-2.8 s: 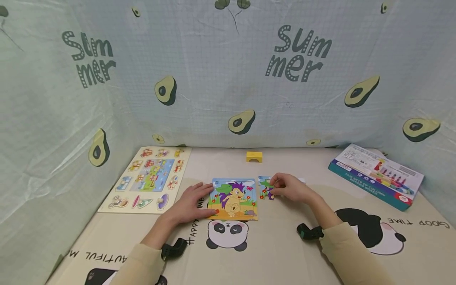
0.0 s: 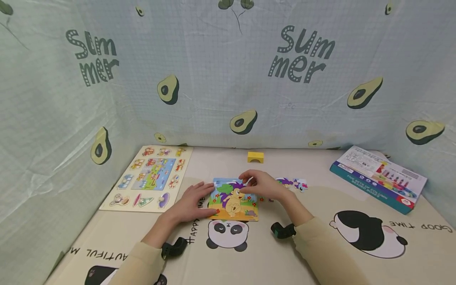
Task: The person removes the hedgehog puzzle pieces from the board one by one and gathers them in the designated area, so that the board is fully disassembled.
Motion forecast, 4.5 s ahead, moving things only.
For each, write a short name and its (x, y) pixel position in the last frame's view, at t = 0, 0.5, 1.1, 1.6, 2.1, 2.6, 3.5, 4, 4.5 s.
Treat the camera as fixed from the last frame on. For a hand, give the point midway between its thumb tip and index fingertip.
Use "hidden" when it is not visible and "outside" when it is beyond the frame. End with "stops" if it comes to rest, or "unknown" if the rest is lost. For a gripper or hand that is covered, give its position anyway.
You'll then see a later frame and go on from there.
jigsaw piece with hedgehog face and chest: (235, 197) (235, 197) (235, 195) (235, 193) (241, 195) (259, 195) (283, 197) (286, 199) (286, 199)
right hand: (236, 185) (230, 192) (229, 195) (229, 188) (236, 186) (254, 185) (279, 187) (280, 192) (281, 194)

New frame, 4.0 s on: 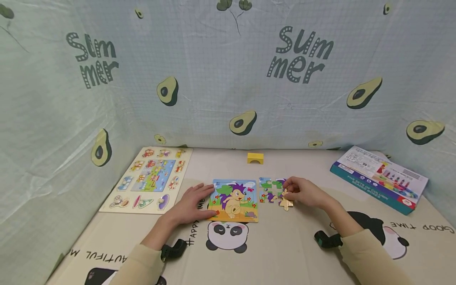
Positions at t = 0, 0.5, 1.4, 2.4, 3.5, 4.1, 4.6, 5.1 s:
right hand: (280, 193) (281, 195) (279, 200) (253, 186) (236, 194) (238, 200) (238, 201) (240, 196)

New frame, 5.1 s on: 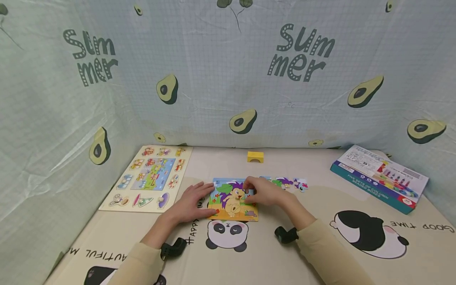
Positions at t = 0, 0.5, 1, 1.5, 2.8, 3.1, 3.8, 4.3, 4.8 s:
jigsaw piece with green bush and red flower: (249, 194) (249, 194) (250, 194) (265, 192) (305, 197) stops
right hand: (240, 195) (241, 194) (244, 190) (263, 190) (299, 195) (300, 196) (298, 198) (298, 199) (289, 189)

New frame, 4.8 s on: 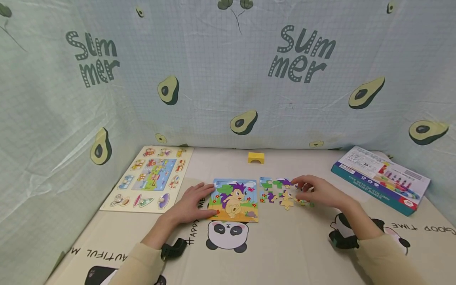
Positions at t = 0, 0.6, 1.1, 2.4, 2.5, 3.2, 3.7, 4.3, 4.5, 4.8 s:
orange corner jigsaw piece with red apple: (218, 211) (218, 211) (218, 211) (218, 211) (215, 210) (215, 209) (215, 209) (217, 206) (221, 203) (229, 199)
right hand: (290, 190) (251, 188) (227, 192) (214, 207) (214, 208) (213, 205) (213, 204) (215, 197) (219, 194) (227, 191)

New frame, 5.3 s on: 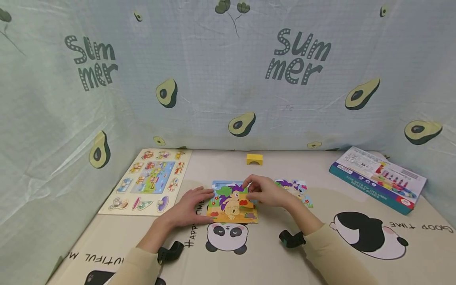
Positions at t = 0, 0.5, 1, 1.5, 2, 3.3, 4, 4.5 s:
orange corner jigsaw piece with red apple: (244, 200) (262, 204) (267, 209) (268, 212) (268, 214) stops
right hand: (242, 193) (258, 196) (263, 201) (263, 206) (261, 210) (238, 198) (227, 204) (227, 209)

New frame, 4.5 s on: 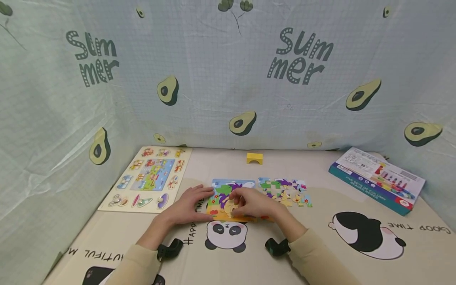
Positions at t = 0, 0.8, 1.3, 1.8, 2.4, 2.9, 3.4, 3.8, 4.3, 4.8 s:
orange jigsaw piece with hedgehog belly: (231, 212) (230, 212) (230, 209) (232, 208) (244, 201) (261, 197) (275, 203) (284, 212) (287, 216) (287, 216)
right hand: (227, 207) (226, 210) (226, 208) (227, 204) (240, 197) (257, 194) (271, 200) (279, 208) (282, 213) (279, 216)

